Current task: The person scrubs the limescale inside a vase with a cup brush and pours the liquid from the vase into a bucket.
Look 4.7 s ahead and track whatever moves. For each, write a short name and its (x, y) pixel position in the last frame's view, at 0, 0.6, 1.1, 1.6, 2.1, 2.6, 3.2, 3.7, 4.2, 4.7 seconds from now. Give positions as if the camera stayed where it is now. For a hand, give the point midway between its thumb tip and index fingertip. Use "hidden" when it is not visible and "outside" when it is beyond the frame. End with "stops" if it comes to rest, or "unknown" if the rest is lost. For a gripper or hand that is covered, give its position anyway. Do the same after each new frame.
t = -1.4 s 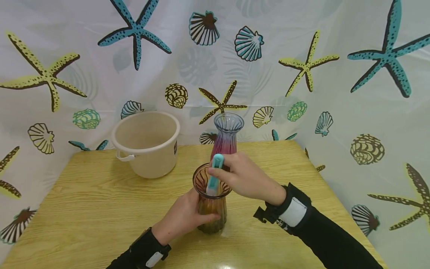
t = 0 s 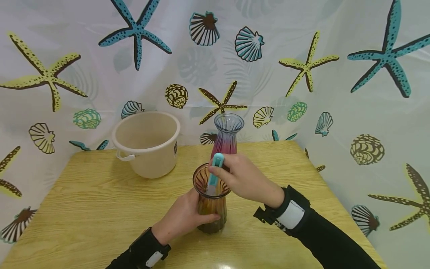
amber ribbed glass vase: (212, 203) (212, 202) (212, 203) (213, 202) (211, 197) stops
cup brush with teal handle and yellow sponge head: (212, 191) (217, 192) (213, 192) (216, 190) (221, 188) (223, 187) (217, 192) (220, 187) (226, 183) (216, 191)
right hand: (215, 171) (219, 171) (218, 169) (222, 166) (233, 164) (240, 166) (233, 170) (242, 159) (248, 156) (233, 167)

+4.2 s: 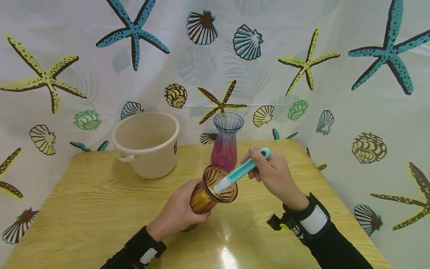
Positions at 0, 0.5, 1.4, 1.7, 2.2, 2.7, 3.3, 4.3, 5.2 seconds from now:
cup brush with teal handle and yellow sponge head: (224, 184) (214, 192) (215, 193) (216, 191) (223, 188) (214, 196) (227, 183) (227, 185) (215, 195)
right hand: (246, 156) (231, 168) (228, 178) (235, 171) (244, 167) (230, 176) (252, 159) (253, 161) (234, 177)

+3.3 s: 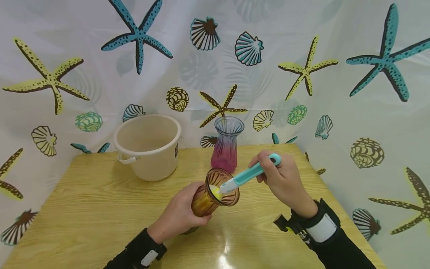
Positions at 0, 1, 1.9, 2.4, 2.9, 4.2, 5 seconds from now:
cup brush with teal handle and yellow sponge head: (229, 185) (229, 187) (217, 197) (231, 190) (217, 197) (214, 198) (226, 194)
right hand: (254, 162) (254, 163) (235, 179) (255, 170) (231, 182) (229, 185) (245, 180)

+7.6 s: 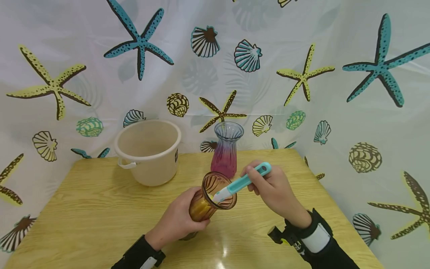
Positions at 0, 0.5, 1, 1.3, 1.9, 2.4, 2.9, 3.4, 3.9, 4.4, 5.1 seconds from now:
cup brush with teal handle and yellow sponge head: (223, 194) (215, 204) (227, 191) (228, 190) (212, 203) (230, 191) (216, 203) (227, 193) (230, 193) (214, 206) (232, 191)
right hand: (245, 171) (231, 186) (251, 168) (251, 166) (229, 182) (252, 164) (228, 184) (248, 167) (250, 168) (228, 185) (255, 166)

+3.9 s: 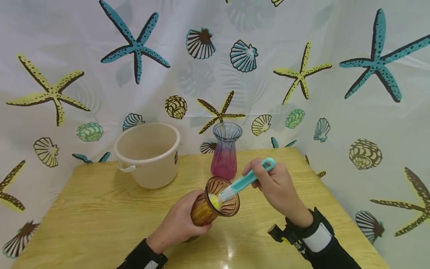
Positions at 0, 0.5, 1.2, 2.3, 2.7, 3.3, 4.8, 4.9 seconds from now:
cup brush with teal handle and yellow sponge head: (228, 194) (211, 207) (229, 192) (224, 192) (223, 195) (210, 205) (209, 201) (210, 201)
right hand: (247, 168) (225, 185) (252, 166) (247, 166) (245, 170) (222, 188) stops

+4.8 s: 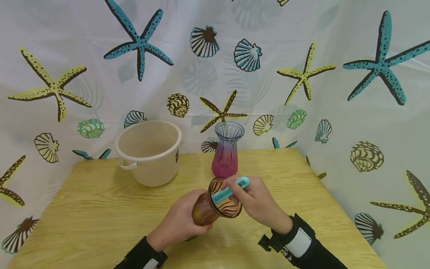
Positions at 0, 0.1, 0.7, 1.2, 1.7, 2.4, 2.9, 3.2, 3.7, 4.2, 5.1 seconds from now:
cup brush with teal handle and yellow sponge head: (211, 200) (213, 201) (217, 205) (231, 191) (220, 202) (212, 205) (216, 207) (223, 201) (237, 192) (285, 162) (279, 181)
right hand: (226, 184) (226, 185) (232, 183) (255, 166) (236, 182) (228, 189) (230, 191) (245, 181) (263, 169) (326, 140) (286, 184)

